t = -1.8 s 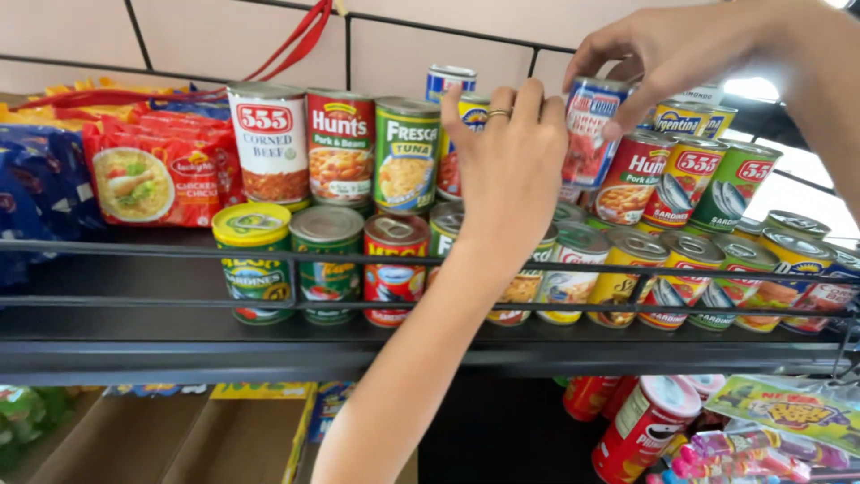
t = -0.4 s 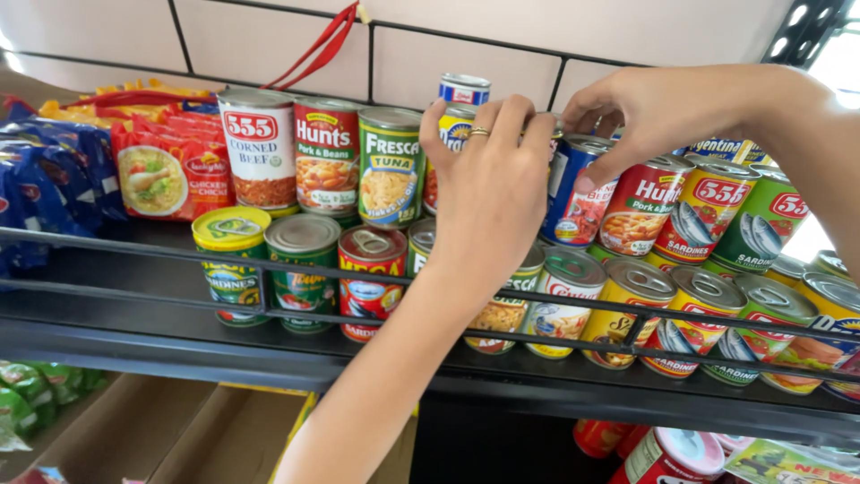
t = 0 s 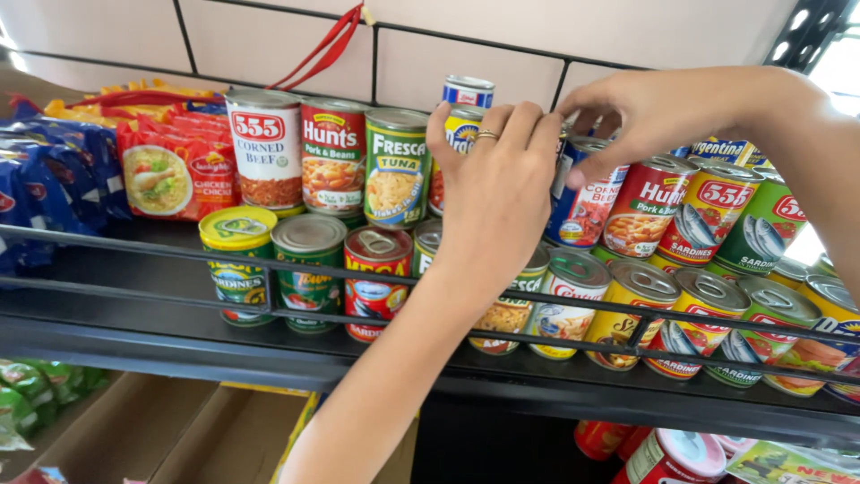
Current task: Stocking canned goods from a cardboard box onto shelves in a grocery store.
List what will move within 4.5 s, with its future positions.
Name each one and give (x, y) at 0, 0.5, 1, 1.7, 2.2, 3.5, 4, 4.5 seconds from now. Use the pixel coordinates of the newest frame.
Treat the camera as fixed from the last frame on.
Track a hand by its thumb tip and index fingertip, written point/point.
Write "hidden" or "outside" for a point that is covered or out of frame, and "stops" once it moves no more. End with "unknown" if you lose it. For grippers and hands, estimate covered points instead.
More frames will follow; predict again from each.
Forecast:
left hand: (535, 157)/(550, 121) (526, 154)/(552, 114) (524, 153)/(551, 106) (500, 154)/(528, 85) (519, 160)/(535, 91) (759, 402)/(738, 383) outside outside
right hand: (562, 194)/(558, 127) (546, 165)/(523, 129) (544, 160)/(524, 134) (526, 185)/(519, 150) (535, 180)/(519, 144) outside outside outside

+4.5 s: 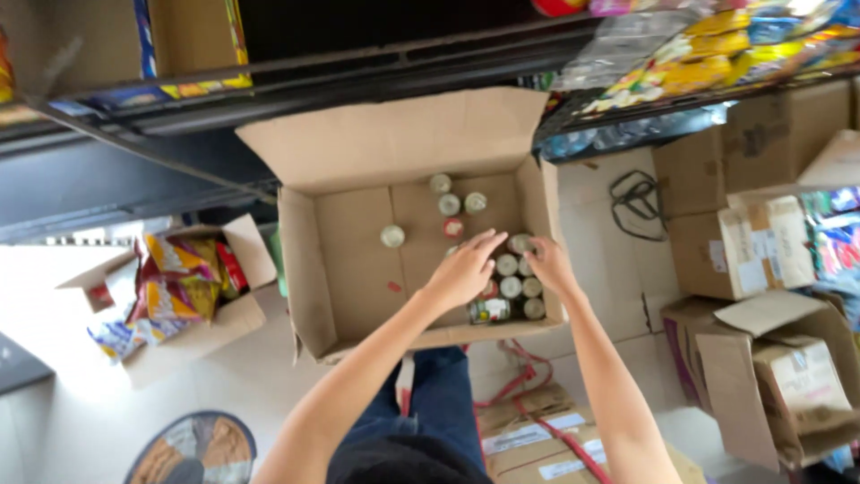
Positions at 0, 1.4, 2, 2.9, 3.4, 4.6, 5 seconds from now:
white 555 corned beef can: hidden (463, 246) (445, 237) (452, 298) (13, 376) hidden hidden
green and orange Fresca tuna can: (476, 203) (476, 203) (492, 213) (661, 336) hidden hidden hidden
left hand: (493, 261)/(503, 232) (461, 235)/(473, 240) (430, 223)/(453, 219) (342, 179)/(589, 181) unknown
right hand: (523, 256)/(529, 242) (480, 213)/(489, 195) (507, 215)/(514, 197) (786, 136)/(657, 69) unknown

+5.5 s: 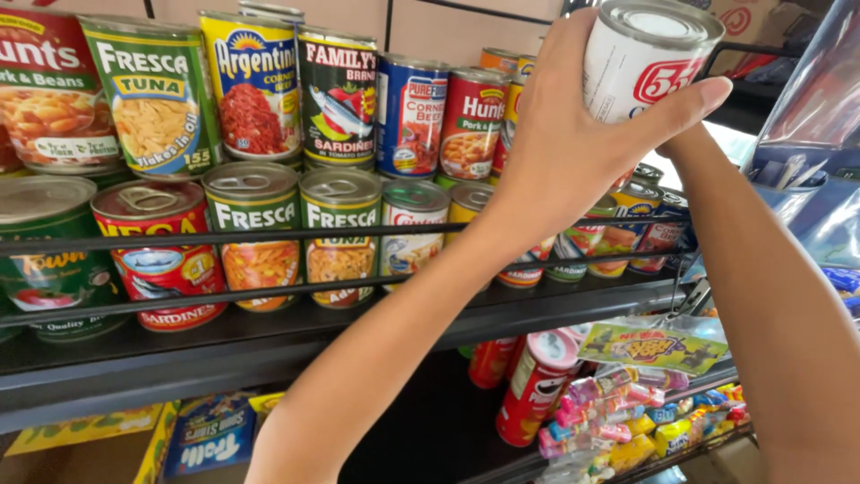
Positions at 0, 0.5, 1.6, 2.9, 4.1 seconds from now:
white 555 corned beef can: (645, 70) (639, 87) (629, 119) (642, 83) hidden
left hand: (714, 94)/(650, 37) (716, 108)/(646, 72) (686, 130)/(652, 77) (595, 136)/(613, 86) (602, 130)/(624, 108)
right hand: (578, 123)/(580, 98) (587, 91)/(583, 83) (743, 85)/(733, 79) (639, 79)/(665, 58) (671, 189)/(648, 173)

